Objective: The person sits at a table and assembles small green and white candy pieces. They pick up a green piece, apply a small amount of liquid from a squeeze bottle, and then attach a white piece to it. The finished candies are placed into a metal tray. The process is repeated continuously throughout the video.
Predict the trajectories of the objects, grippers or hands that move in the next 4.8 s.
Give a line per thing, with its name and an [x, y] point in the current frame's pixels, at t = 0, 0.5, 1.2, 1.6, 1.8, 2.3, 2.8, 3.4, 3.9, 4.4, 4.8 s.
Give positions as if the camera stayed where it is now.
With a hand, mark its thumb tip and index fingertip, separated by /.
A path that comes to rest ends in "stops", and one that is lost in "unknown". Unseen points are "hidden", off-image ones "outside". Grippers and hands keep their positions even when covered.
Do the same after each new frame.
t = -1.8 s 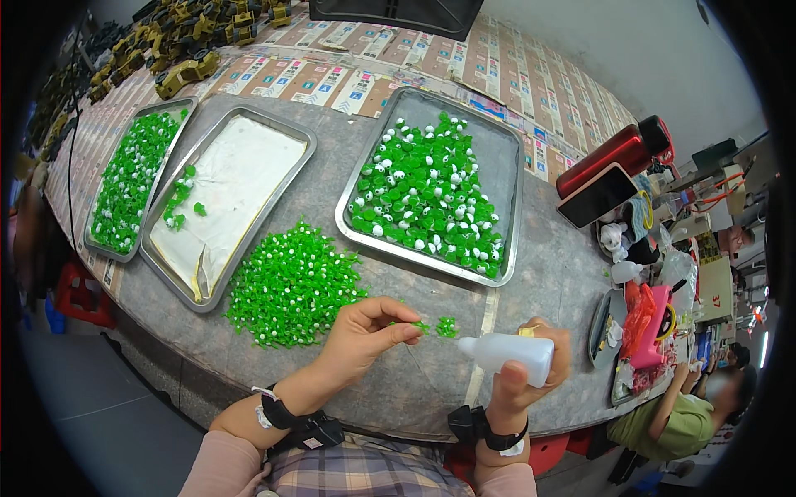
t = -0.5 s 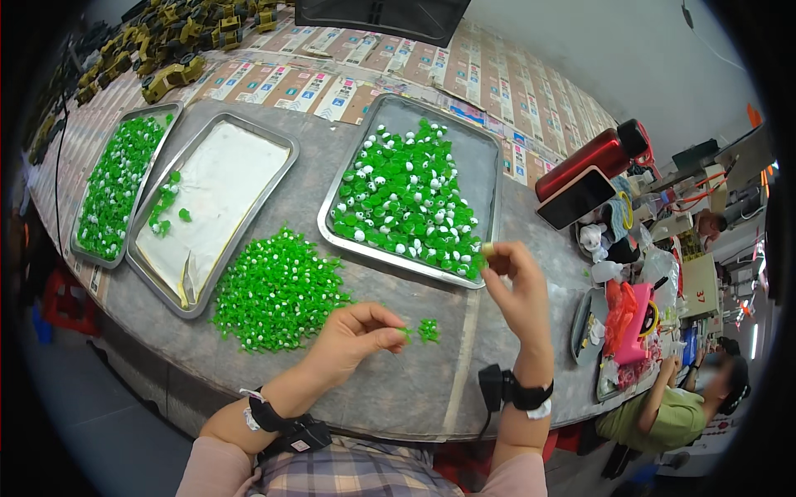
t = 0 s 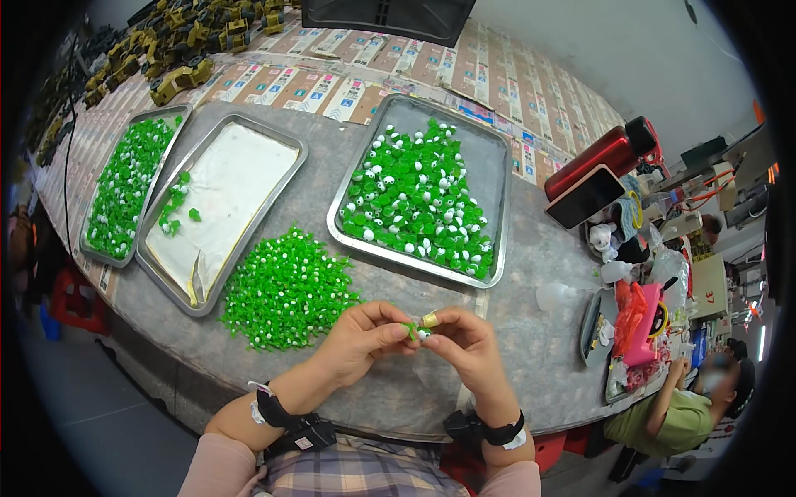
translucent squeeze bottle: [556, 297] [556, 297] [556, 297] [556, 297] [556, 297] [556, 297] [556, 297] [540, 335] [493, 347] [500, 340] [501, 348]
small green stem piece: [412, 329] [415, 325] [421, 341] [203, 214] hidden hidden hidden hidden hidden hidden hidden
round green and white piece: [423, 333] [426, 327] [429, 339] [199, 209] hidden hidden hidden hidden hidden hidden hidden
small green stem piece: hidden hidden hidden [443, 335] [441, 336] [429, 331] [413, 325] stops
left hand: [400, 328]/[406, 322] [402, 325]/[408, 320] [416, 344]/[414, 337] [202, 224]/[219, 209] [256, 240]/[276, 226] [433, 376]/[448, 359] [410, 332]/[415, 324] [401, 325]/[403, 318] stops
right hand: [429, 340]/[427, 320] [433, 337]/[438, 319] [436, 345]/[431, 326] [456, 336]/[461, 330] [452, 341]/[457, 332] [443, 366]/[438, 356] [558, 297]/[577, 287] [536, 358]/[553, 318] [490, 362]/[511, 336] [483, 354]/[518, 323] [505, 362]/[519, 336]

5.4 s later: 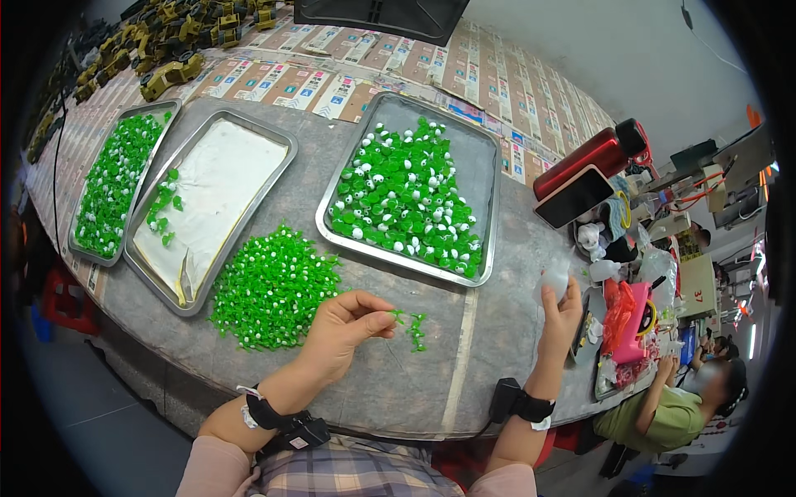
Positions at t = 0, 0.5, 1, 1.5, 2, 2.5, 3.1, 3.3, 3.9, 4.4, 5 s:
translucent squeeze bottle: [556, 280] [546, 296] [546, 296] [546, 296] [546, 296] [546, 296] [546, 296] [546, 296] [546, 296] [564, 294] [500, 347]
small green stem piece: [397, 316] [394, 314] [409, 333] [408, 333] [406, 323] [414, 346] [212, 220] hidden hidden hidden hidden
round green and white piece: hidden [472, 266] [419, 317] [417, 333] [416, 326] [424, 345] [206, 210] [185, 221] hidden hidden hidden
small green stem piece: hidden hidden hidden hidden hidden hidden [416, 348] [416, 345] [415, 337] [405, 323] [400, 325]
left hand: [387, 317]/[387, 310] [383, 316]/[384, 309] [399, 335]/[403, 328] [398, 331]/[404, 327] [396, 325]/[397, 320] [409, 350]/[407, 342] [208, 227]/[223, 215] [240, 235]/[261, 222] [405, 337]/[416, 331] [396, 326]/[403, 315] [394, 326]/[393, 323]
right hand: [548, 287]/[561, 273] [485, 277]/[488, 261] [428, 322]/[431, 293] [421, 342]/[423, 320] [420, 335]/[426, 318] [428, 349]/[424, 332] [429, 353]/[431, 343] [422, 356]/[424, 350] [498, 329]/[512, 318] [549, 293]/[559, 278] [475, 376]/[514, 328]

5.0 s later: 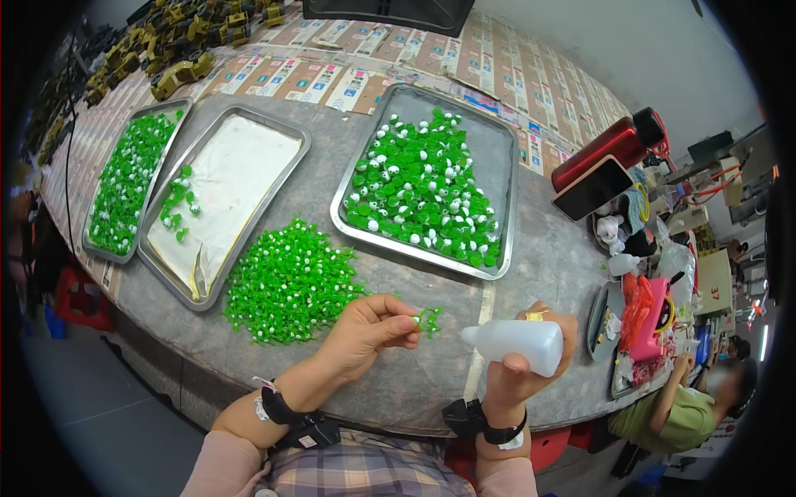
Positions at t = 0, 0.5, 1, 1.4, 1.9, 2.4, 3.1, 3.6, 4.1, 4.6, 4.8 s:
translucent squeeze bottle: [517, 343] [507, 340] [523, 348] [506, 341] [570, 278] [565, 290] stops
small green stem piece: [417, 319] [418, 321] [420, 320] [422, 323] [418, 315] [415, 312] [420, 323] [425, 321] [429, 333] hidden hidden
round green and white piece: hidden hidden hidden hidden hidden [498, 253] [429, 325] [436, 323] [438, 332] [241, 231] [191, 198]
left hand: [409, 320]/[408, 317] [411, 320]/[411, 321] [412, 324]/[411, 319] [413, 329]/[411, 319] [408, 317]/[407, 311] [404, 314]/[405, 309] [411, 325]/[412, 318] [411, 322]/[415, 316] [421, 338]/[419, 329] [323, 269]/[328, 265] [205, 213]/[218, 199]
right hand: [491, 372]/[532, 322] [478, 362]/[527, 320] [504, 373]/[539, 327] [486, 366]/[522, 320] [562, 285]/[573, 272] [501, 265]/[508, 256] [437, 330]/[436, 311] [443, 331]/[448, 313] [444, 335]/[438, 316] [457, 314]/[461, 302] [442, 332]/[451, 320]

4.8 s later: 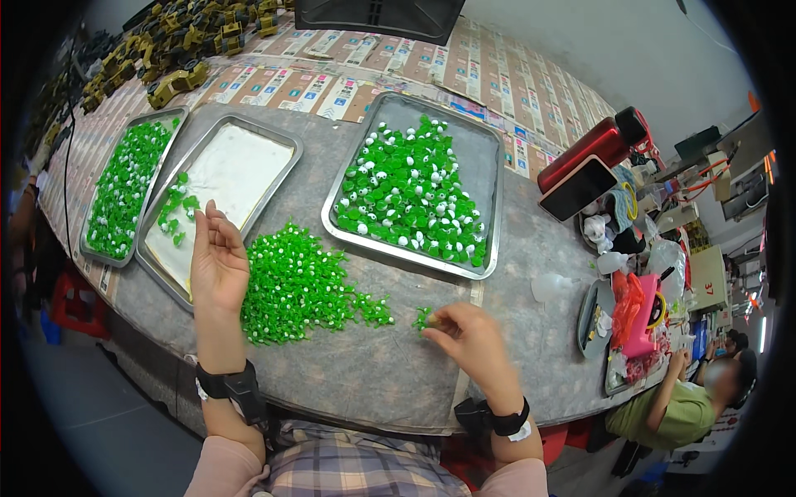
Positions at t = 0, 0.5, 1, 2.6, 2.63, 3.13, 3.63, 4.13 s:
translucent squeeze bottle: [551, 287] [551, 287] [551, 287] [485, 324] [485, 324] [487, 331] [551, 270] [539, 285]
small green stem piece: [422, 324] [414, 318] [405, 310] stops
left hand: [205, 217]/[217, 204] [427, 339]/[436, 323] [401, 315]/[410, 304] [399, 315]/[402, 319] [399, 315]/[402, 319] unknown
right hand: [432, 331]/[440, 320] [441, 336]/[444, 325] [556, 285]/[580, 274] [465, 351]/[509, 311] [463, 350]/[508, 311] [475, 358]/[508, 315] [551, 278]/[567, 263] [534, 251]/[542, 233]

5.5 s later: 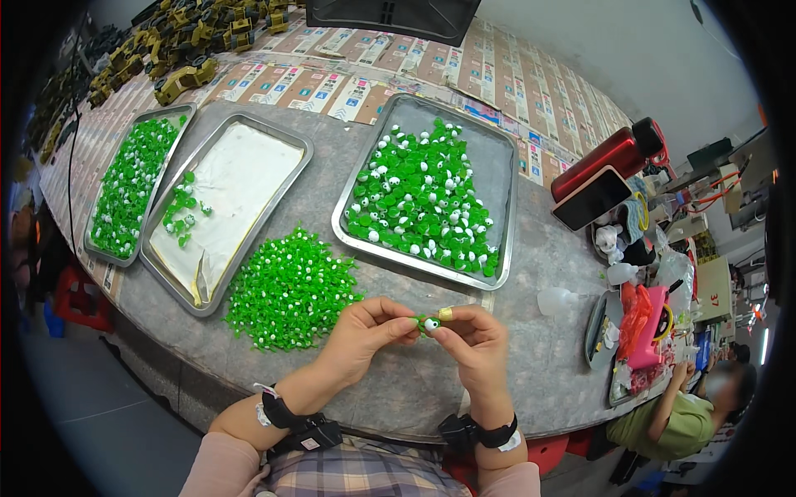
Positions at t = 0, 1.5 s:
left hand: [407, 320]/[411, 316] [278, 246]/[296, 230]

